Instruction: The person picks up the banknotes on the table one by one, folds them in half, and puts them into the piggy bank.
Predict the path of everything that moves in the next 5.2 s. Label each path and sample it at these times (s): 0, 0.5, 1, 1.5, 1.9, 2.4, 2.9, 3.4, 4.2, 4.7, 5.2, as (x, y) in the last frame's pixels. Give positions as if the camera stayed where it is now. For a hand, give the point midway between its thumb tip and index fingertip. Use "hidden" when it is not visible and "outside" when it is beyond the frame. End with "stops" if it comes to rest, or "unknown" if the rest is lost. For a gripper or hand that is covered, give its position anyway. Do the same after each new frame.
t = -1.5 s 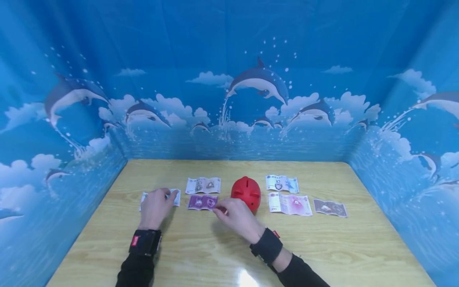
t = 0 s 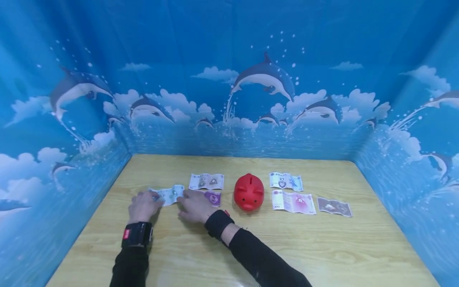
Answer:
pale blue-green banknote: (165, 195) (168, 197) (168, 196) (172, 189) (178, 189) (185, 189) (190, 183) (195, 180) (203, 180) stops
left hand: (158, 200) (155, 196) (149, 188) (156, 183) (163, 182) (171, 182) (172, 177) (177, 175) (190, 177) (201, 180) (203, 182)
right hand: (177, 208) (173, 210) (173, 210) (179, 201) (188, 191) (193, 184) (201, 178) (207, 178) (211, 176) (208, 177) (205, 180)

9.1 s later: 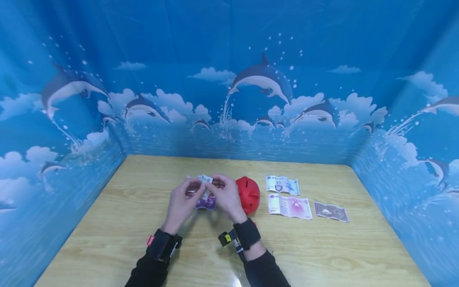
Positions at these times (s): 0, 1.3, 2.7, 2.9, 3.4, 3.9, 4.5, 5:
pale blue-green banknote: (205, 183) (210, 179) (215, 175) (216, 174) (224, 174) (236, 174) (246, 171) (250, 170)
left hand: (203, 186) (208, 182) (211, 186) (211, 184) (218, 185) (231, 183) (239, 179) (241, 180)
right hand: (205, 182) (209, 177) (209, 176) (209, 176) (217, 178) (229, 177) (239, 172) (244, 170)

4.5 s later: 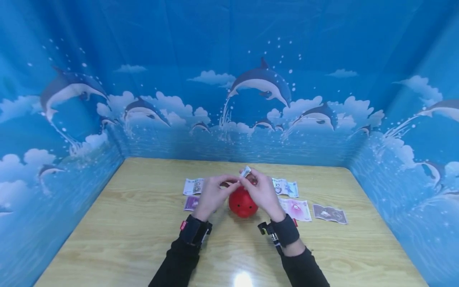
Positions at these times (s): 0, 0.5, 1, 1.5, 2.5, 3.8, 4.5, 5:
left hand: (239, 181) (241, 182) (243, 185) (245, 187) (246, 189) stops
right hand: (238, 174) (244, 172) (245, 175) (246, 179) (244, 182) (243, 183) (243, 177) (242, 178)

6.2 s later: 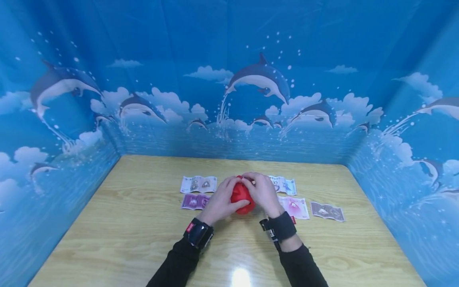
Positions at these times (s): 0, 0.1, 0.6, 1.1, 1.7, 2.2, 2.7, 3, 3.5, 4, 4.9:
left hand: (245, 190) (245, 191) (245, 190) (245, 190) (245, 190) (244, 190) (244, 188) (244, 188) (237, 189) (214, 193) (186, 195)
right hand: (240, 178) (240, 179) (241, 179) (241, 180) (240, 180) (241, 181) (241, 181) (242, 181) (236, 179) (219, 187) (203, 211)

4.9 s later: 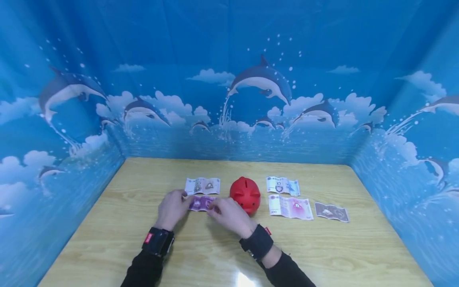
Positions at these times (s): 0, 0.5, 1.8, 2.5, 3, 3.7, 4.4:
small purple banknote: (202, 203) (201, 203) (203, 203) (201, 192) (204, 187) (203, 186) (208, 188)
left hand: (190, 197) (189, 207) (191, 209) (192, 194) (194, 189) (195, 180) (197, 181)
right hand: (206, 212) (199, 212) (201, 216) (206, 195) (208, 185) stops

